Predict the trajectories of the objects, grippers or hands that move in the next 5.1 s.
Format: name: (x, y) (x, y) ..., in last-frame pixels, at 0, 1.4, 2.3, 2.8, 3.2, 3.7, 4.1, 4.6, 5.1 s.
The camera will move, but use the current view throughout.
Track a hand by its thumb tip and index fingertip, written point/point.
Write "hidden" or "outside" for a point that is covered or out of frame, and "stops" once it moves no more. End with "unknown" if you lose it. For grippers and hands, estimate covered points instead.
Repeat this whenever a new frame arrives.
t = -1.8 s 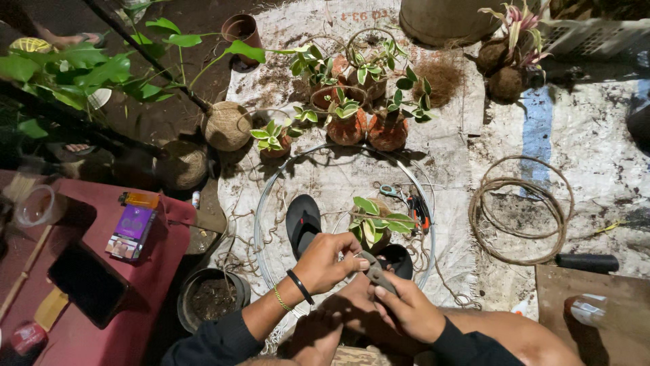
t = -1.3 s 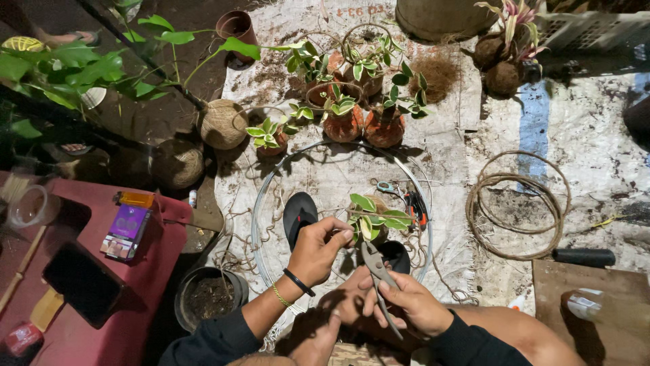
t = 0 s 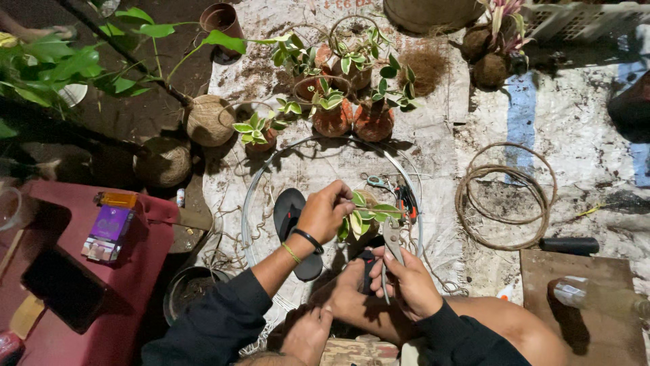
grey metal pliers: (392, 247) (398, 244) (425, 222) (410, 190) (422, 172) hidden hidden hidden hidden
variegated plant in twine ball with hoop handle: (364, 217) (375, 221) (391, 163) (405, 151) (417, 140) (433, 126) (432, 132) stops
small silver wire hook: (351, 201) hidden hidden hidden hidden outside hidden hidden hidden
left hand: (351, 204)/(347, 198) (374, 211)/(377, 208) (390, 73)/(412, 69) unknown
right hand: (389, 255)/(377, 253) (392, 247)/(382, 246) (418, 224)/(409, 223) (397, 205)/(393, 195) (444, 172)/(400, 157) (451, 180)/(423, 176) (446, 185)/(412, 163) (445, 189)/(411, 166) (445, 184)/(408, 168)

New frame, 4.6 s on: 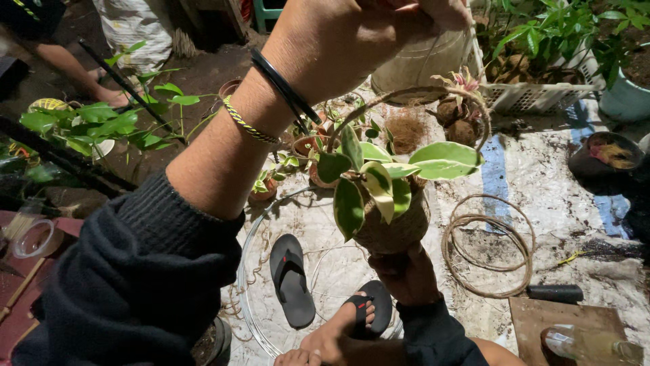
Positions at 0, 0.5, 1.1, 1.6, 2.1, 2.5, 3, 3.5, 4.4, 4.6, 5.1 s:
grey metal pliers: hidden hidden hidden hidden (388, 235) (424, 231) (460, 237) (388, 248) (392, 245) (401, 255) (346, 304)
variegated plant in twine ball with hoop handle: (386, 195) (386, 193) (383, 193) (371, 195) (364, 172) (364, 192) (357, 244) (350, 286) (345, 280) (336, 279) (334, 279)
left hand: (420, 17)/(441, 17) (422, 25)/(434, 25) (417, 40)/(436, 41) (397, 78)/(403, 79) (393, 69)/(398, 73) (386, 99)/(392, 102) (371, 203)/(381, 199) (346, 259)/(367, 252) (347, 248)/(347, 256) (343, 245)/(341, 255) (341, 247)/(339, 255)
right hand: (419, 244)/(391, 225) (419, 240)/(389, 227) (412, 244)/(386, 229) (401, 240)/(383, 233) (402, 231)/(388, 220) (414, 228)/(412, 221) (417, 243)/(433, 233) (365, 264)/(370, 248) (377, 252)/(375, 249) (387, 263)/(385, 260) (345, 315)/(337, 302)

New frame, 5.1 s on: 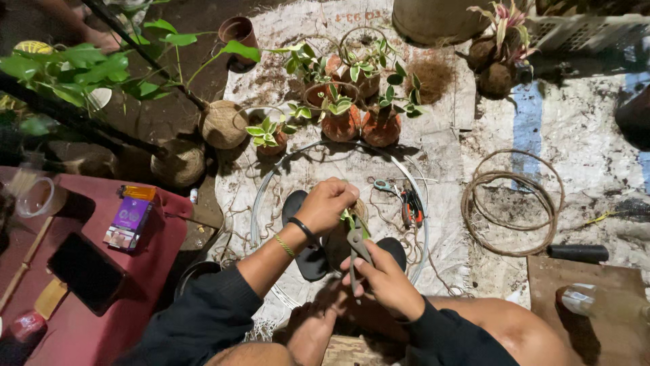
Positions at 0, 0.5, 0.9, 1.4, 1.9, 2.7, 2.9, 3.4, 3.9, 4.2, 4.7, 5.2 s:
variegated plant in twine ball with hoop handle: (347, 226) (351, 237) (347, 238) (345, 236) (343, 236) (343, 236) (343, 236) (348, 239) (350, 232) (350, 232) (350, 230) (350, 225)
left hand: (355, 193)/(352, 201) (364, 212)/(364, 218) (364, 209)/(367, 212) (358, 202)/(361, 206) (358, 208)/(361, 214) (353, 208)/(357, 214) (353, 207)/(355, 214) (348, 205)/(353, 208) (347, 201)/(353, 205) (351, 197)/(356, 201) (347, 193)/(354, 194) (348, 192)/(354, 189)
right hand: (358, 261)/(349, 248) (359, 266)/(352, 251) (357, 266)/(352, 250) (351, 264)/(349, 254) (352, 263)/(343, 253) (351, 266)/(345, 255) (347, 269)/(345, 255) (357, 263)/(355, 255) (363, 257)/(363, 239) (361, 257)/(361, 238) (358, 257)/(359, 239) (362, 254)/(362, 234)

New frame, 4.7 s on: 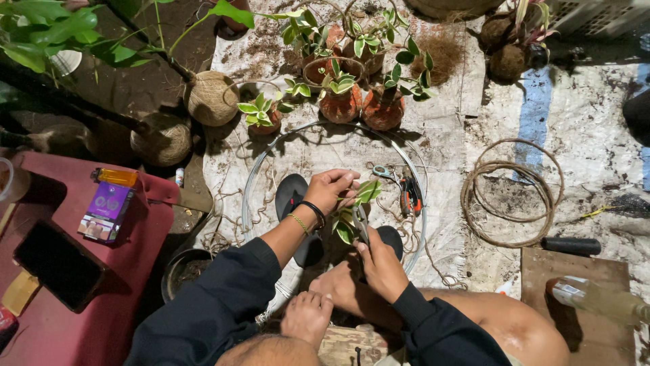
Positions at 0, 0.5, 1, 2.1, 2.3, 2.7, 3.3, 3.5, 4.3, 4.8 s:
grey metal pliers: (362, 229) (367, 225) (366, 226) (372, 223) (373, 225) (439, 192) (415, 188) hidden hidden hidden
variegated plant in twine ball with hoop handle: (351, 213) (352, 209) (353, 191) (355, 180) (358, 179) (363, 170) (417, 156) (412, 160) (414, 152) (430, 162)
small silver wire hook: hidden hidden hidden hidden hidden hidden (485, 13) (541, 22) outside (530, 3)
left hand: (350, 175)/(357, 176) (352, 174)/(357, 171) (357, 155)/(366, 162) (360, 117)/(374, 133) (364, 117)/(377, 132) (361, 87)/(387, 106) outside/(479, 38) outside/(525, 42) outside/(505, 8) outside/(521, 16)
right hand: (361, 243)/(362, 224) (366, 239)/(366, 219) (364, 240)/(365, 218) (368, 237)/(366, 219) (370, 236)/(366, 221) (420, 200)/(424, 189) (420, 181)/(396, 173) (452, 171)/(395, 147) (428, 177)/(386, 162) (414, 178)/(381, 170)

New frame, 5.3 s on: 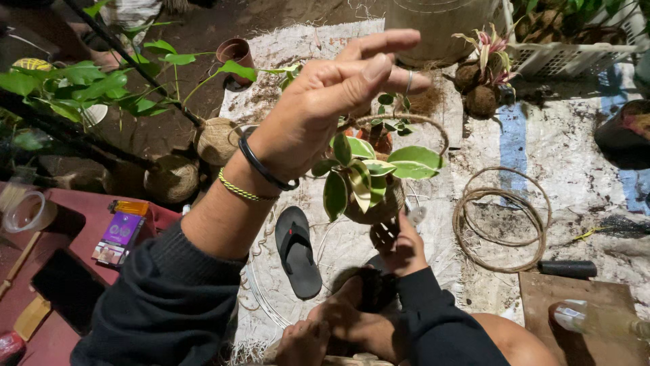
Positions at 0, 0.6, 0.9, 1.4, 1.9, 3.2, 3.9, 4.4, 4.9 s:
grey metal pliers: (409, 216) (421, 244) (395, 244) (373, 252) (355, 254) (349, 248) stops
variegated plant in twine ball with hoop handle: (372, 181) (362, 225) (360, 241) (344, 246) (340, 248) (342, 254) stops
small silver wire hook: (409, 82) (390, 186) hidden hidden hidden hidden hidden hidden hidden
left hand: (377, 73)/(411, 93) (370, 201)/(382, 185) (360, 228)/(376, 208) (351, 224)/(354, 214) (343, 214)/(345, 211) (345, 222)/(347, 221) stops
right hand: (401, 210)/(387, 211) (400, 239)/(404, 232) (377, 248)/(379, 241) (357, 262)/(359, 253) (351, 265)/(354, 263) (348, 265)/(352, 244) (347, 263)/(354, 256) (348, 262)/(356, 261) (346, 265)/(353, 250)

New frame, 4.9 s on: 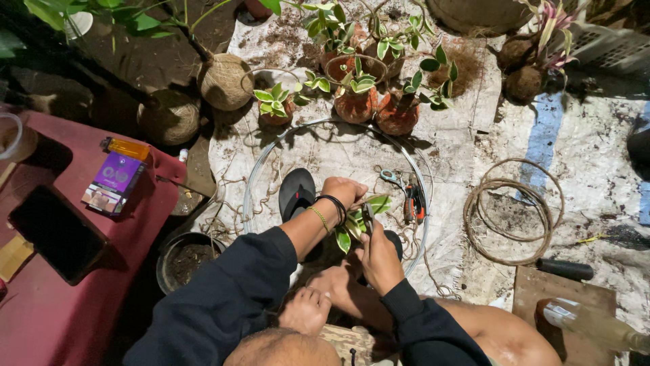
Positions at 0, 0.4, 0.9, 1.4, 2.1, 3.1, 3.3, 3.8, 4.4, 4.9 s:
grey metal pliers: (369, 221) (370, 219) (371, 218) (369, 220) (389, 214) (406, 216) (408, 215) (406, 216) (405, 215) (407, 223)
variegated plant in twine ball with hoop handle: (355, 221) (358, 217) (359, 218) (361, 217) (368, 216) (364, 220) (365, 220) (365, 221) (365, 221) (372, 225)
left hand: (362, 188)/(364, 189) (364, 190)/(364, 194) (364, 188)/(364, 188) (361, 185)/(358, 189) (357, 194)/(360, 200) (351, 208)/(352, 213) (355, 213)/(355, 211) (362, 221)/(356, 225) (360, 221)/(359, 227) (359, 223)/(362, 227)
right hand: (362, 236)/(371, 222) (365, 234)/(370, 221) (366, 233)/(372, 221) (366, 234)/(372, 222) (360, 225)/(371, 210) (377, 220)/(388, 215) (378, 221)/(392, 215) (376, 222)/(389, 216) (375, 224)/(386, 215) (400, 237)/(405, 228)

